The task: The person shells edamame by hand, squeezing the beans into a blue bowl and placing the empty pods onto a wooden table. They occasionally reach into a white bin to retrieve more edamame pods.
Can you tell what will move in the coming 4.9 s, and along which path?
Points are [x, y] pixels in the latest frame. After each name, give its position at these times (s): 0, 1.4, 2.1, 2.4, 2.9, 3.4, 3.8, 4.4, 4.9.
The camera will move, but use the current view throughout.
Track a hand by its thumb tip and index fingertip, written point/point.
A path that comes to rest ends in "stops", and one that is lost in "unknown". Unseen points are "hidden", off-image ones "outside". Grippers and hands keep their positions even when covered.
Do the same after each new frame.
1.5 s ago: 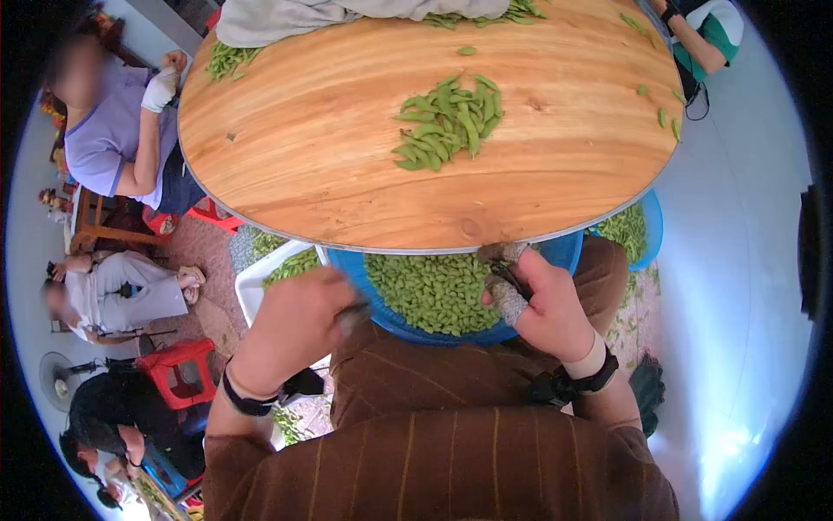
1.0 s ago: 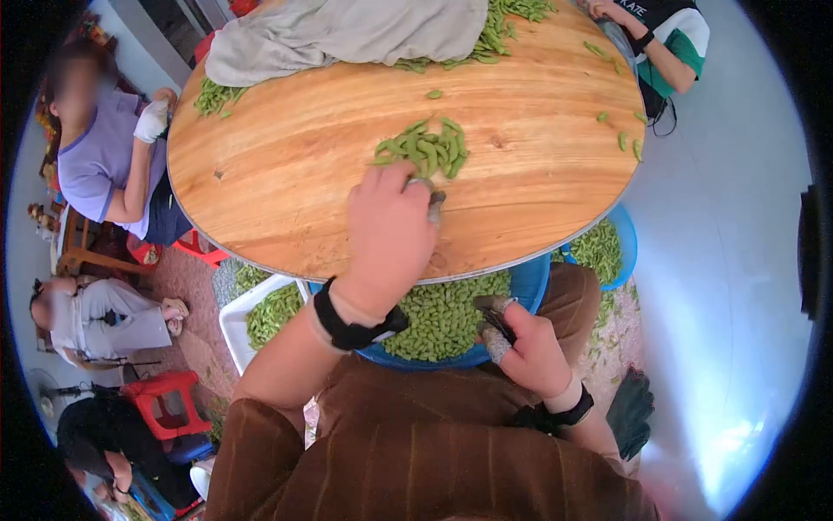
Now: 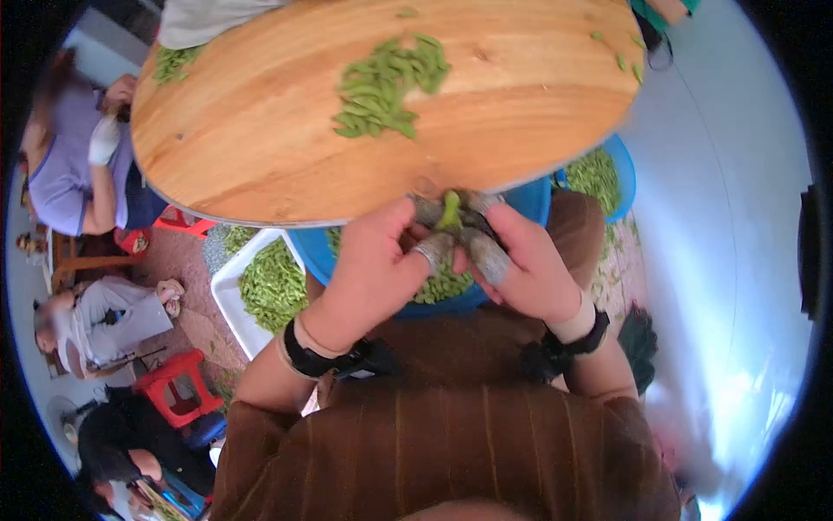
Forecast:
green edamame pod: [450, 211] [450, 240] [438, 246] [435, 263] [474, 296] [437, 279] hidden hidden hidden
green edamame pod: [404, 128] [404, 128] [404, 128] [404, 128] [404, 128] [404, 128] [404, 128] [447, 201] [439, 219]
left hand: [428, 251]/[440, 228] [433, 254]/[440, 270] [417, 271]/[424, 269] [420, 282]/[424, 284] [464, 316]/[463, 323] [414, 293]/[421, 294] [247, 298]/[243, 295] [389, 228]/[399, 202] [398, 248]/[399, 230]
right hand: [474, 238]/[456, 220] [469, 255]/[454, 242] [468, 255]/[472, 228] [469, 241]/[474, 226] [479, 293]/[486, 291] [454, 282]/[462, 262] [431, 134]/[430, 114] [465, 201]/[460, 166] [460, 247]/[434, 204]

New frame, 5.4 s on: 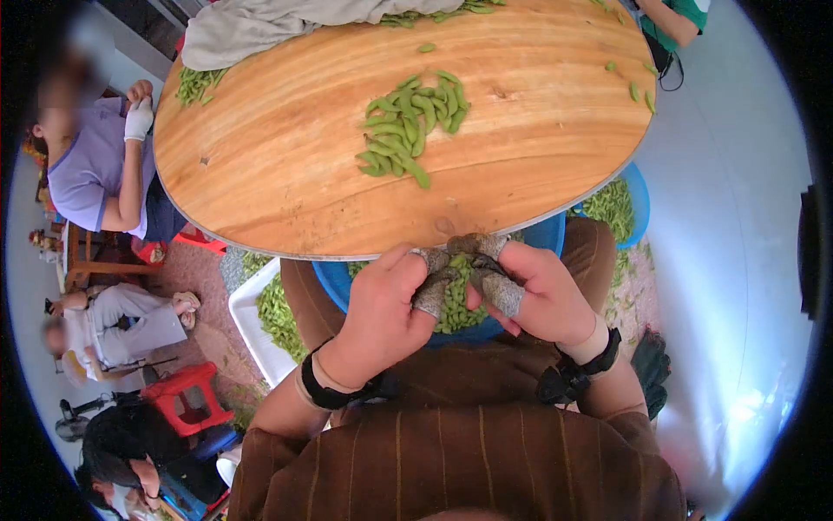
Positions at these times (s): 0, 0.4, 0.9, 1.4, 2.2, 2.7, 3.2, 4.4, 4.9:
green edamame pod: [458, 266] [452, 287] [437, 264] hidden hidden hidden hidden hidden hidden
green edamame pod: [418, 173] [418, 173] [418, 173] [416, 177] [487, 264] [498, 252] [466, 282] [459, 296] [444, 292]
left hand: [427, 287]/[428, 276] [420, 285]/[431, 299] [416, 288]/[424, 285] [291, 306]/[283, 300] [469, 293]/[484, 284] [488, 261]/[498, 270] [452, 308]/[443, 293] [445, 302]/[447, 322] [426, 305]/[426, 311]
right hand: [483, 285]/[473, 290] [475, 308]/[458, 279] [462, 290]/[466, 273] [427, 192]/[435, 167] [525, 297]/[504, 278] [523, 263]/[504, 257] [491, 283]/[485, 291] [467, 298]/[470, 281] [453, 299]/[466, 285]

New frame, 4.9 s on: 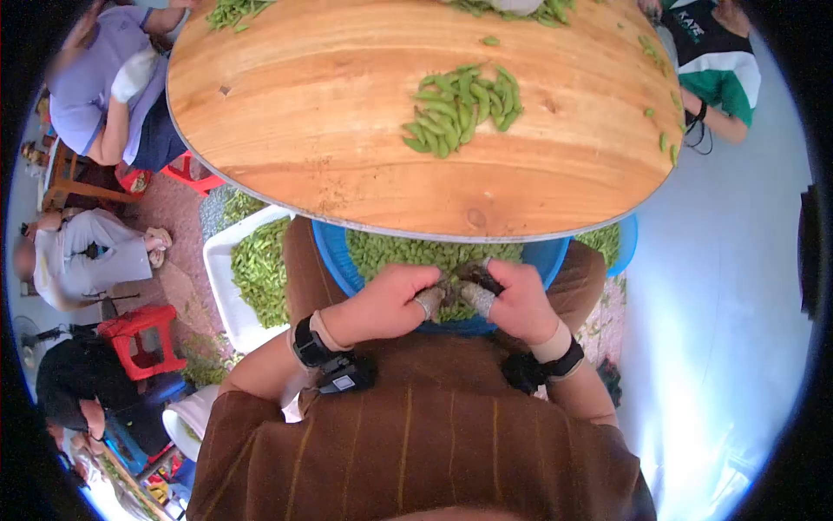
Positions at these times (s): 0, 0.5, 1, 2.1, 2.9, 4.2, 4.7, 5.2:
green edamame pod: [452, 283] [328, 271] hidden hidden hidden hidden hidden hidden
green edamame pod: hidden hidden hidden [482, 263] [459, 285] [454, 274] [425, 280] hidden
left hand: [433, 292]/[432, 299] [320, 285]/[311, 276] [397, 141]/[414, 117] [453, 281]/[462, 271] [452, 299]/[450, 286] [427, 290]/[438, 294] [409, 302]/[412, 293] [374, 275]/[372, 262]
right hand: [463, 292]/[477, 281] [493, 295]/[508, 287] [467, 267]/[473, 252] [502, 303]/[487, 276] [480, 301]/[464, 292] [485, 291]/[494, 279] [479, 298]/[489, 288] [492, 176]/[500, 163]

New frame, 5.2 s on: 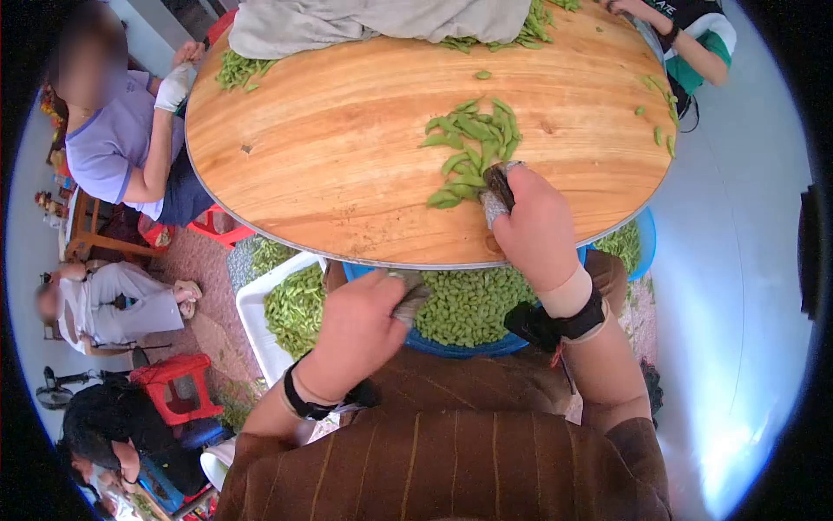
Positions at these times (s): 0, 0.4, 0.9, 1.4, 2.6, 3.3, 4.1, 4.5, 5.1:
green edamame pod: hidden [494, 221] [506, 260] [499, 302] [487, 328] hidden hidden hidden hidden
green edamame pod: hidden hidden [477, 191] [477, 191] [477, 191] [471, 189] [499, 254] [504, 274] [494, 291]
left hand: [408, 306]/[404, 294] [458, 243]/[465, 223] [493, 294]/[502, 288] [490, 323]/[484, 313] [480, 337]/[479, 340] [338, 305]/[327, 298] [485, 281]/[493, 275] [480, 300]/[486, 288] [489, 316]/[479, 325]
right hand: [501, 203]/[506, 190] [512, 239]/[509, 216] [529, 302]/[518, 286] [519, 313]/[511, 318] [497, 328]/[506, 327] [498, 207]/[499, 188] [521, 296]/[507, 282] [524, 310]/[510, 280] [520, 315]/[502, 303]

